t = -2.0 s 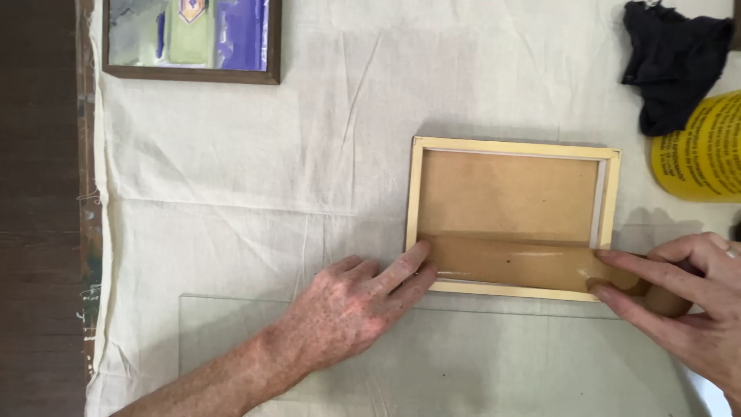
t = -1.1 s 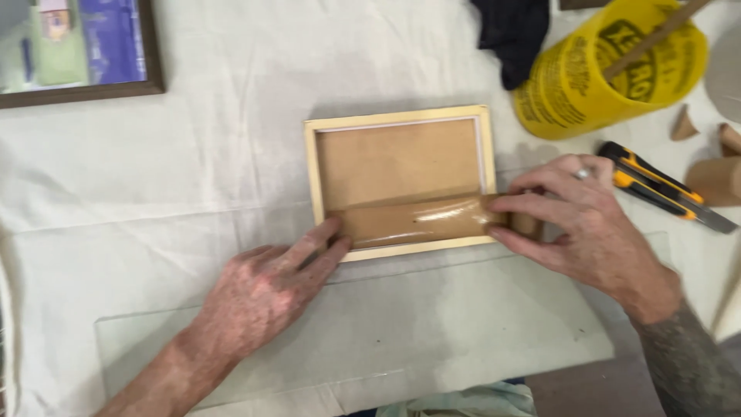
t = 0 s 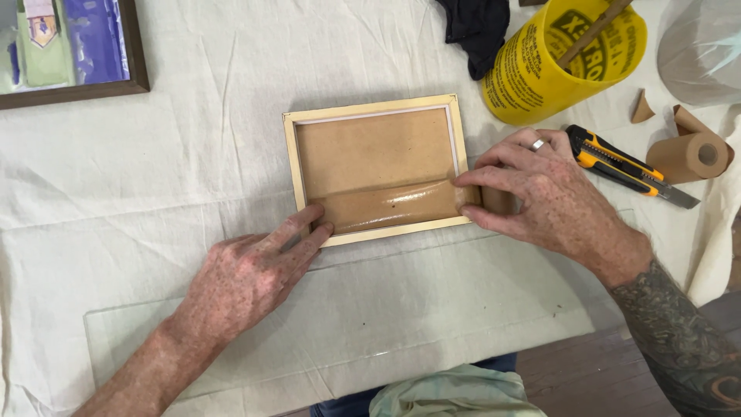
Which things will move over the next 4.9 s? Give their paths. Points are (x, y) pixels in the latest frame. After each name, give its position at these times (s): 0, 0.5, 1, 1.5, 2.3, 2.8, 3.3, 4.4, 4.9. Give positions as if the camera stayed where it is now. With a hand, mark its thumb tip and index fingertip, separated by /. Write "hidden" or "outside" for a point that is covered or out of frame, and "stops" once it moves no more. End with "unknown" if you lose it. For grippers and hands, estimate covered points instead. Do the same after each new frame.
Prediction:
long brown paper tape strip: (403, 205) (399, 204) (419, 199) (466, 191) (532, 234) (531, 214) stops
left hand: (293, 244)/(324, 228) (300, 244)/(324, 226) (366, 189)/(336, 209) (445, 195)/(447, 170) (517, 227)/(521, 192) (529, 188)/(524, 173) (545, 187)/(537, 168) (551, 189)/(546, 177) (537, 190)/(534, 178)
right hand: (465, 212)/(458, 185) (461, 208)/(458, 190) (466, 211)/(465, 169) (508, 188)/(507, 176) (576, 225)/(556, 207) (561, 195)/(560, 175) (565, 185)/(567, 168) (556, 189)/(558, 179) (570, 196)/(573, 187)

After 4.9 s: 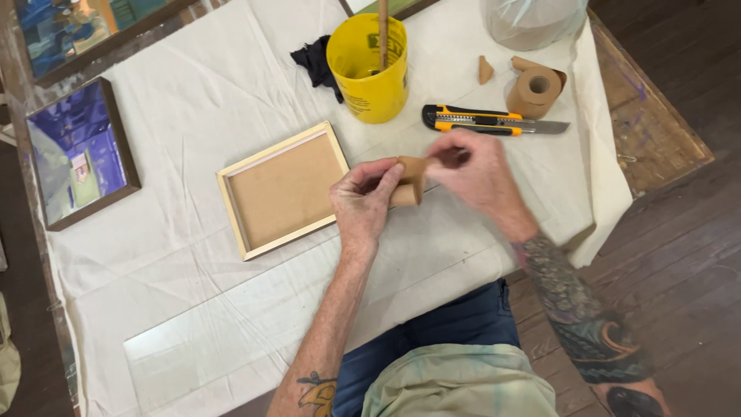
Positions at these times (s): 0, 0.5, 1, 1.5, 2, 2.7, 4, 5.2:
long brown paper tape strip: (408, 184) (408, 186) (409, 190) (410, 191) (410, 189) (408, 180) (409, 173) (392, 174)
black and orange utility knife: (490, 120) (490, 120) (490, 120) (490, 120) (490, 120) (490, 120) (490, 120) (601, 123)
left hand: (403, 167)/(395, 159) (408, 167)/(402, 157) (407, 172)/(394, 171) (407, 175)/(394, 174) (410, 173)/(401, 161) (404, 166)/(401, 156) (359, 164)/(362, 154) (413, 173)/(406, 169)
right hand: (429, 162)/(426, 154) (412, 161)/(409, 151) (407, 164)/(404, 158) (409, 165)/(405, 160) (411, 166)/(408, 158) (422, 161)/(420, 153) (426, 160)/(424, 157) (574, 103)/(577, 90)

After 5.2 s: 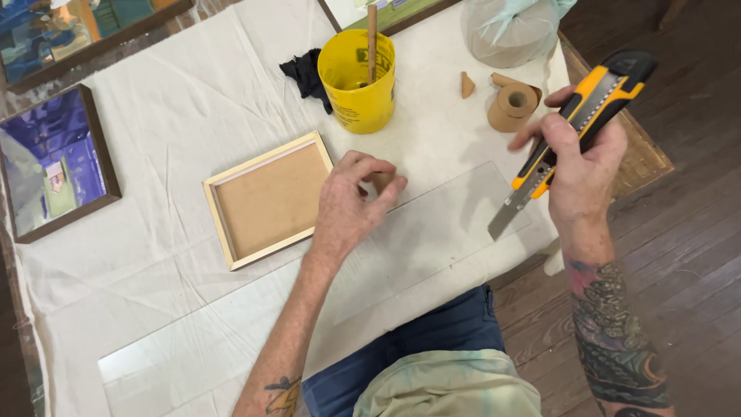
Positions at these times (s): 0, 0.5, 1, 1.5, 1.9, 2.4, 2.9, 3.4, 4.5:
long brown paper tape strip: (381, 182) (387, 186) (397, 192) (396, 188) (401, 188) (402, 174) (389, 177) (390, 185) (405, 184)
black and orange utility knife: (575, 133) (496, 183) (538, 161) (535, 187) (489, 164) (537, 164) (445, 147) (425, 139) (530, 131)
left hand: (402, 180)/(394, 177) (369, 194)/(381, 177) (385, 195)/(391, 177) (382, 187)/(384, 165) (392, 187)/(389, 169) (387, 171)/(389, 161) (373, 173)/(373, 162) (378, 177)/(380, 171) (396, 182)/(394, 164)
right hand: (552, 114)/(554, 103) (464, 181)/(469, 180) (535, 157)/(524, 127) (515, 178)/(515, 170) (474, 150)/(465, 157) (511, 172)/(512, 152) (420, 182)/(431, 158) (402, 181)/(410, 157) (527, 123)/(511, 124)

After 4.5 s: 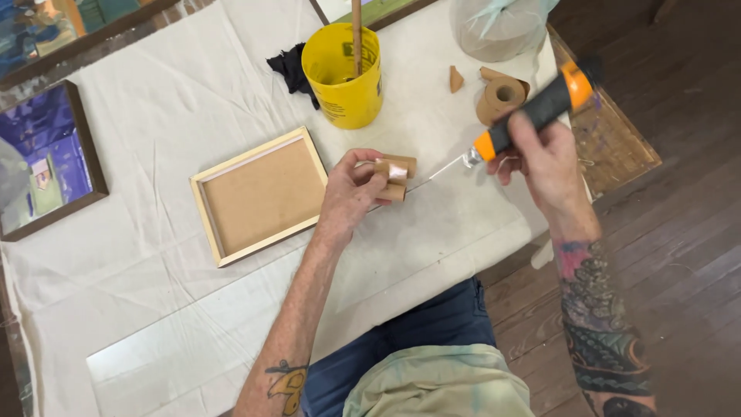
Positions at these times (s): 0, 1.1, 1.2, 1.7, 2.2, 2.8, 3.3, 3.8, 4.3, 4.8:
long brown paper tape strip: (395, 178) (398, 177) (401, 176) (401, 178) (407, 177) (405, 187) (379, 184) (613, 179) (645, 188) (646, 187)
short curled brown tape piece: hidden hidden hidden hidden hidden (401, 151) (381, 148) stops
black and orange utility knife: (519, 124) (471, 133) (477, 129) (473, 134) (480, 134) (568, 92) (409, 82) (382, 79) stops
left hand: (385, 176)/(383, 159) (402, 171)/(402, 161) (402, 171)/(401, 161) (406, 169)/(405, 158) (407, 170)/(405, 157) (403, 173)/(410, 160) (371, 168)/(355, 112) (604, 166)/(619, 160) (640, 176)/(641, 170) (644, 168)/(642, 168)
right hand: (515, 116)/(500, 118) (440, 151)/(442, 145) (445, 147)/(447, 140) (440, 152)/(442, 145) (444, 150)/(447, 141) (528, 95)/(541, 60) (398, 105)/(421, 74) (588, 195)/(639, 162) (626, 205)/(671, 185) (626, 210)/(672, 187)

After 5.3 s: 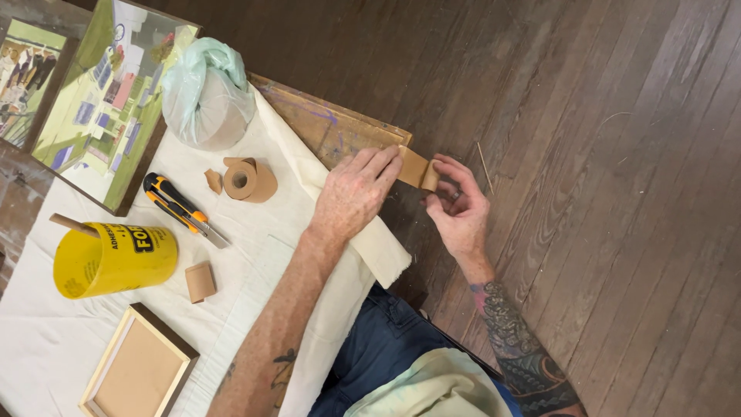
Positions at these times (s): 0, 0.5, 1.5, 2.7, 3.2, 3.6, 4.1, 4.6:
long brown paper tape strip: (418, 170) (421, 172) (342, 141) (413, 174) (407, 171) (385, 153) (367, 148) (361, 146)
left hand: (395, 169)/(402, 162) (393, 169)/(402, 163) (344, 171)/(332, 158) (389, 181)/(394, 164) (389, 182)/(391, 162) (358, 162)/(356, 144) (340, 146)/(331, 134) (325, 131)/(321, 124)
right hand: (427, 194)/(436, 165) (430, 186)/(439, 164) (440, 185)/(444, 168) (432, 188)/(442, 175) (423, 183)/(429, 168) (421, 174)/(429, 162) (405, 165)/(408, 157) (397, 158)/(401, 145)

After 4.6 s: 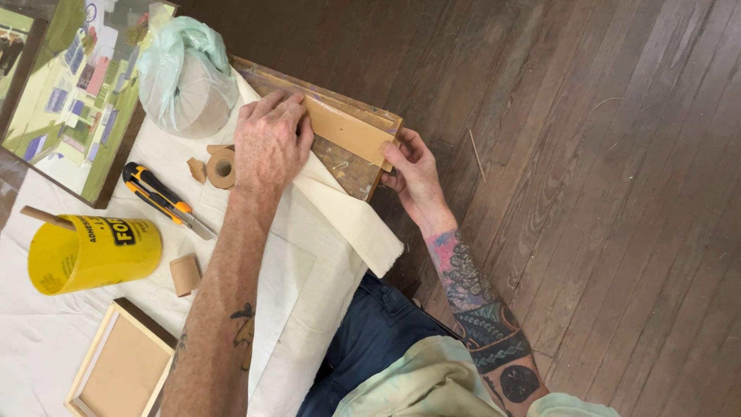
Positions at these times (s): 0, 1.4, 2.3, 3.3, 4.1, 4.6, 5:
long brown paper tape strip: (347, 132) (198, 390) outside outside outside outside outside
black foam brush with wooden handle: (50, 219) hidden (49, 259) (32, 274) (138, 264) outside outside
left hand: (309, 117)/(305, 110) outside/(177, 412) (160, 256)/(46, 254) (163, 255)/(55, 251) (103, 366)/(51, 371) outside outside
right hand: (385, 144)/(389, 131) (221, 352)/(195, 357) (52, 266)/(55, 253) (26, 280)/(33, 261) (89, 282)/(114, 267) outside/(172, 416) outside

